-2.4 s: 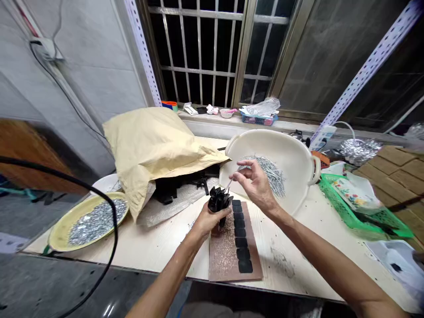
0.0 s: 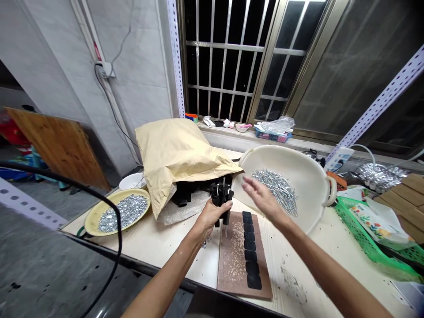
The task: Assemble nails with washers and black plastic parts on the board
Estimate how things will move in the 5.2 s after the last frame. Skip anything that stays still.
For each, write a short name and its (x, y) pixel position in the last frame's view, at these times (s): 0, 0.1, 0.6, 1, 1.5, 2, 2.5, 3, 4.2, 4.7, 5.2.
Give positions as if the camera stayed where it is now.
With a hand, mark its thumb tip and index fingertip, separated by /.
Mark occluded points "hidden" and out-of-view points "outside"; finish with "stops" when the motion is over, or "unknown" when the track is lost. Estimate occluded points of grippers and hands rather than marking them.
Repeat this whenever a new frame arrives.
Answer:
bunch of black plastic parts: (221, 193) (224, 193) (227, 192) (226, 193) (221, 189) (222, 193) (219, 191) (231, 203) (227, 192) (220, 194) (237, 194)
silver nail: hidden hidden hidden hidden hidden hidden (281, 192) (253, 165) hidden hidden hidden
right hand: (241, 187)/(237, 177) (237, 191)/(231, 188) (232, 195)/(234, 191) (232, 191)/(230, 194) (244, 192)/(240, 190) (271, 192)/(270, 193) (283, 198)/(279, 192) (252, 173)/(255, 152) (280, 198)/(281, 180) (269, 217)/(263, 210) (276, 225)/(270, 219)

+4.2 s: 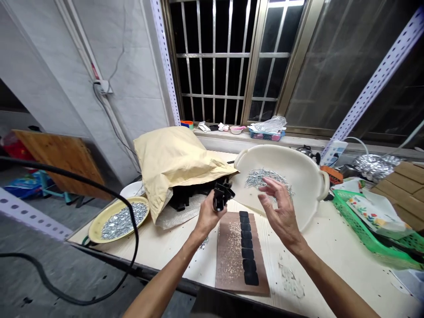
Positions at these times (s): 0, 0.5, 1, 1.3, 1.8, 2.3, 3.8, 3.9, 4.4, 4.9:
bunch of black plastic parts: (222, 194) (217, 197) (235, 196) (245, 210) (237, 202) stops
black plastic part with nail: hidden hidden hidden hidden (276, 249) (251, 253) (243, 250) (243, 250) (246, 252) (256, 255)
left hand: (224, 205)/(221, 199) (210, 207)/(215, 195) (226, 203)/(233, 192) (248, 207)/(258, 197) (219, 243)/(226, 233) (200, 252)/(202, 251) (210, 240)/(209, 242) (211, 240)/(210, 242) (215, 240)/(214, 241) (226, 240)/(225, 243)
right hand: (264, 196)/(264, 179) (259, 215)/(254, 209) (267, 223)/(263, 218) (270, 219)/(263, 217) (263, 223)/(258, 218) (243, 249)/(239, 245) (219, 245)/(218, 246) (218, 245)/(220, 246) (221, 245)/(223, 244) (234, 246)/(232, 245)

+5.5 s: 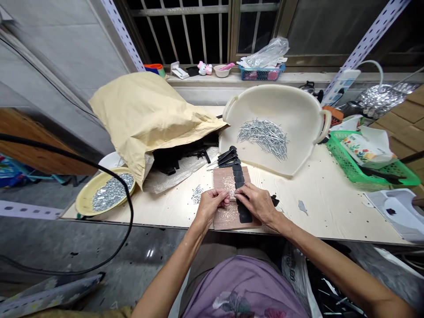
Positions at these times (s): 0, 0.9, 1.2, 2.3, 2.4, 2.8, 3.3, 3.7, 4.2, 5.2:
black plastic part with nail: (261, 199) (266, 174) (265, 185) (270, 176) (304, 190) hidden hidden hidden hidden hidden
black plastic part with nail: hidden hidden hidden hidden hidden hidden (228, 155) (225, 156) (225, 187) (242, 190)
left hand: (230, 192)/(229, 195) (225, 189)/(224, 179) (225, 189)/(225, 180) (228, 192)/(231, 188) (228, 192)/(231, 188) (223, 194)/(228, 188) (187, 199)/(191, 195) (190, 199)/(194, 198) (190, 187)/(192, 189) (207, 190)/(208, 189)
right hand: (237, 196)/(236, 195) (246, 182)/(246, 184) (245, 187)/(245, 190) (252, 179)/(252, 181) (276, 196)/(274, 197) (261, 183)/(256, 182) (216, 164)/(219, 165) (216, 160)/(216, 160) (209, 189)/(198, 184) (217, 191)/(217, 191)

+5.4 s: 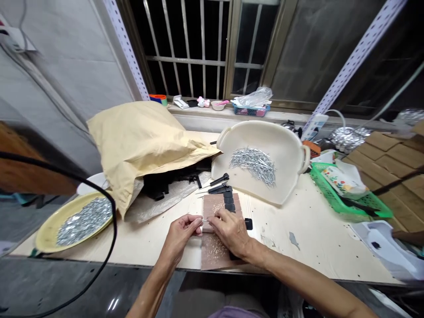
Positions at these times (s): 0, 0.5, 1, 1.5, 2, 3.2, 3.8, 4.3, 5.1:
black plastic part with nail: (238, 223) (245, 223) (246, 226) (251, 220) (257, 210) (255, 194) (283, 237) hidden hidden
left hand: (203, 218)/(204, 219) (211, 218)/(210, 219) (212, 222)/(211, 225) (219, 220)/(218, 217) (220, 224)/(220, 206) (214, 226)/(221, 209) (214, 227)/(221, 210) (212, 228)/(218, 213) (180, 234)/(182, 232)
right hand: (214, 221)/(212, 222) (220, 221)/(219, 221) (221, 224)/(221, 227) (229, 218)/(227, 217) (236, 211)/(235, 213) (234, 204)/(234, 205) (260, 246)/(263, 249) (235, 203)/(234, 204) (218, 187)/(211, 181)

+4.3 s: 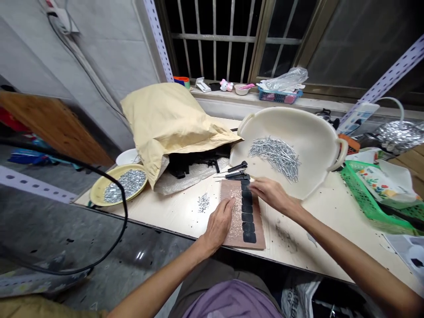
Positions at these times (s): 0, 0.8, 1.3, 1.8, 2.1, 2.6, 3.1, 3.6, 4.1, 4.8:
black plastic part with nail: hidden (245, 173) (245, 203) (231, 207) (238, 205) (245, 208) (249, 210) (251, 214) (258, 216) (268, 206)
left hand: (227, 210)/(234, 198) (197, 211)/(199, 209) (199, 212)/(199, 210) (200, 201)/(201, 205) (207, 200)/(208, 203) (211, 201)/(212, 203) (215, 201)/(215, 203) (219, 203)/(219, 205) (226, 202)/(224, 209) (231, 200)/(231, 200)
right hand: (252, 190)/(250, 191) (237, 172)/(230, 165) (231, 203)/(222, 197) (218, 208)/(212, 204) (219, 206)/(215, 203) (224, 206)/(221, 205) (225, 206)/(224, 206) (229, 208)/(227, 207) (234, 208)/(232, 210) (245, 201)/(243, 201)

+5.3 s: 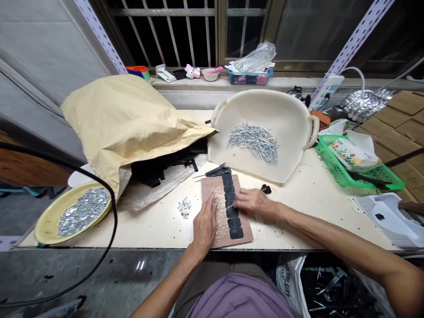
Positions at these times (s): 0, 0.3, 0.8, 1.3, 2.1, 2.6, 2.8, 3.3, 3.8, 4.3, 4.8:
black plastic part with nail: (257, 193) (256, 196) (252, 171) (256, 196) hidden hidden hidden hidden hidden hidden hidden
black plastic part with nail: hidden hidden hidden hidden (215, 169) (213, 167) (211, 179) (215, 201) (224, 203) (225, 203) (230, 204)
left hand: (216, 207)/(216, 193) (215, 209)/(216, 194) (214, 212)/(220, 203) (215, 213)/(220, 204) (186, 213)/(191, 204) unknown
right hand: (236, 198)/(234, 200) (236, 199)/(234, 201) (234, 187)/(234, 189) (239, 205)/(239, 207) (206, 175)/(207, 177) (201, 170)/(195, 169) (200, 183)/(190, 177) (200, 206)/(192, 202) (205, 207)/(199, 204) (207, 206)/(201, 202) (210, 205)/(209, 205)

